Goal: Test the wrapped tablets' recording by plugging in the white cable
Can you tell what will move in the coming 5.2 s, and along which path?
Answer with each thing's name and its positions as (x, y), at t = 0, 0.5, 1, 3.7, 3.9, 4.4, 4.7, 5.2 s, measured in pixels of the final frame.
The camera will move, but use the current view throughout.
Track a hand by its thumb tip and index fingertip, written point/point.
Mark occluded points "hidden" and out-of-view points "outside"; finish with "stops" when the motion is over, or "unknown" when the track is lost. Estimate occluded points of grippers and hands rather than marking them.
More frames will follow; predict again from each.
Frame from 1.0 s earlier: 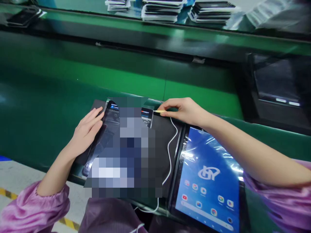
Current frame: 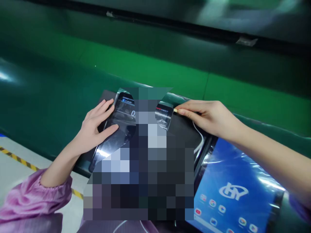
white earphone cable with yellow plug: (197, 154) (215, 162) (207, 169) (225, 177) (224, 176) (220, 170) (221, 170) (221, 167)
left hand: (117, 126)/(117, 105) (139, 129)/(129, 102) (140, 155)/(130, 113) (147, 158)/(127, 117) (149, 159)/(129, 117) unknown
right hand: (179, 111)/(172, 113) (203, 188)/(178, 172) (154, 223)/(152, 225) (183, 230)/(163, 226) (173, 218)/(157, 211) (169, 210)/(154, 204) (167, 209)/(151, 201) (172, 216)/(150, 200)

